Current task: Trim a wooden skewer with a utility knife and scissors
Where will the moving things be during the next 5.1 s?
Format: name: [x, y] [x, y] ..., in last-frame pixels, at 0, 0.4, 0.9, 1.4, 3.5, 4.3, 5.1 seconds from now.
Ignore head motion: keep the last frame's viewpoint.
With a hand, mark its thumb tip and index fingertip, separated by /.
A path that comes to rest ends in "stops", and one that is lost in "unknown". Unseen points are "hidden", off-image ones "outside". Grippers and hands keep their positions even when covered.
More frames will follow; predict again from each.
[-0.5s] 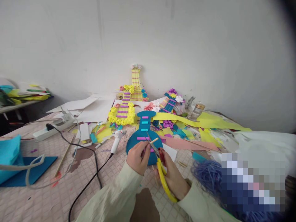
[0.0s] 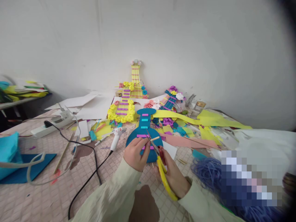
scissors with yellow and red handles: [160, 159] [160, 158] [161, 159] [168, 156] [164, 161] [167, 166] [167, 164]
short wooden skewer: [153, 139] [154, 139] [154, 139] [166, 137] hidden [160, 148] [165, 150]
left hand: [149, 143]/[151, 144] [148, 144]/[151, 141] [149, 145]/[151, 141] [161, 140]/[162, 139] [155, 142]/[155, 141] [168, 159]/[162, 146] [158, 160]/[161, 152]
right hand: [153, 169]/[155, 149] [154, 168]/[156, 150] [154, 165]/[155, 155] [159, 157]/[159, 150] [155, 162]/[157, 166] [160, 164]/[164, 150] [161, 162]/[161, 148]

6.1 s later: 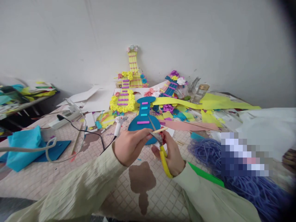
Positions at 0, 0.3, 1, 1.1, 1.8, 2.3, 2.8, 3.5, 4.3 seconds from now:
short wooden skewer: [156, 131] [156, 132] [152, 129] [152, 129] [152, 131] [152, 129] [153, 129] [155, 126] [157, 124]
left hand: [149, 136]/[155, 133] [148, 137]/[152, 135] [145, 133]/[145, 136] [145, 134]/[147, 138] [144, 135]/[147, 139] [146, 134]/[147, 132] [146, 135]/[146, 134] [149, 132]/[149, 131] [146, 130]/[150, 126]
right hand: [153, 147]/[156, 136] [152, 147]/[155, 137] [153, 152]/[153, 138] [153, 151]/[153, 136] [154, 155]/[153, 143] [154, 150]/[155, 139] [152, 150]/[154, 136] [154, 154]/[155, 145] [150, 150]/[153, 143]

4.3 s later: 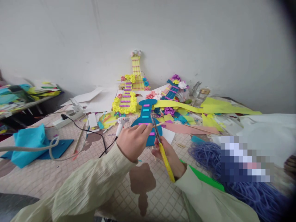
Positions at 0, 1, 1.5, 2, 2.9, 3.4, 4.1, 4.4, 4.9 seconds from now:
short wooden skewer: [158, 125] [163, 128] [162, 128] [158, 129] [154, 128] [154, 132] [148, 134] [147, 135] [145, 134]
left hand: [148, 131]/[151, 127] [156, 132]/[154, 135] [155, 132]/[153, 134] [152, 134]/[153, 131] [148, 132]/[149, 132] [148, 135]/[149, 137] [149, 139]/[147, 141] [147, 141]/[149, 135] [147, 139]/[149, 134]
right hand: [151, 151]/[154, 144] [156, 147]/[159, 136] [158, 152]/[160, 141] [159, 147]/[162, 138] [159, 148]/[160, 141] [157, 150]/[159, 144] [158, 150]/[161, 144] [156, 150]/[159, 143] [155, 151]/[157, 139]

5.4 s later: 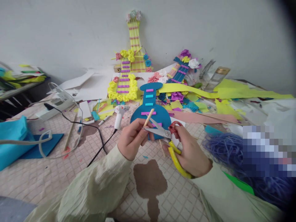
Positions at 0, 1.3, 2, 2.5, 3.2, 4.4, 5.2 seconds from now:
short wooden skewer: [148, 119] [159, 124] stops
left hand: [148, 128]/[153, 128] [154, 133]/[155, 143] [152, 133]/[155, 140] [150, 131]/[152, 141] [150, 132]/[148, 144] [151, 132]/[150, 143] [151, 132]/[151, 139]
right hand: [166, 147]/[168, 131] [165, 147]/[169, 136] [166, 146]/[169, 135] [169, 147]/[171, 138] [166, 147]/[170, 139] [166, 147]/[171, 140] [165, 151]/[167, 142]

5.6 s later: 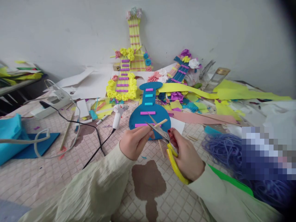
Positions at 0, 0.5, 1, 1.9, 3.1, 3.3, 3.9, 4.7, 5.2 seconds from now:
left hand: [150, 133]/[155, 138] [150, 133]/[155, 138] [152, 133]/[155, 138] [152, 132]/[159, 140] [151, 134]/[154, 131] [150, 134]/[155, 129] [151, 133]/[151, 144] [151, 132]/[155, 140] [150, 133]/[152, 134]
right hand: [164, 148]/[166, 138] [165, 150]/[168, 141] [165, 148]/[167, 137] [165, 150]/[166, 138] [162, 149]/[162, 142] [162, 153]/[164, 146] [163, 150]/[165, 139] [163, 150]/[165, 139] [163, 153]/[166, 146]

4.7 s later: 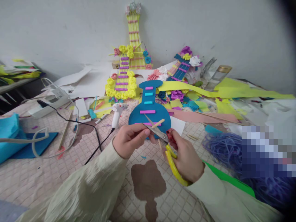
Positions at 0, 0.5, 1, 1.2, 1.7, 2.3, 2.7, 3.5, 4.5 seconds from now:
left hand: [150, 131]/[155, 140] [150, 132]/[152, 134] [151, 133]/[157, 135] [151, 134]/[157, 131] [150, 131]/[157, 132] [152, 130]/[157, 139] [152, 133]/[156, 137] [151, 132]/[154, 139] [151, 135]/[157, 141]
right hand: [163, 150]/[165, 139] [163, 153]/[166, 145] [163, 149]/[165, 141] [163, 150]/[165, 142] [163, 148]/[165, 140] [165, 149]/[168, 138] [165, 148]/[167, 139] [165, 148]/[167, 139] [165, 149]/[170, 141]

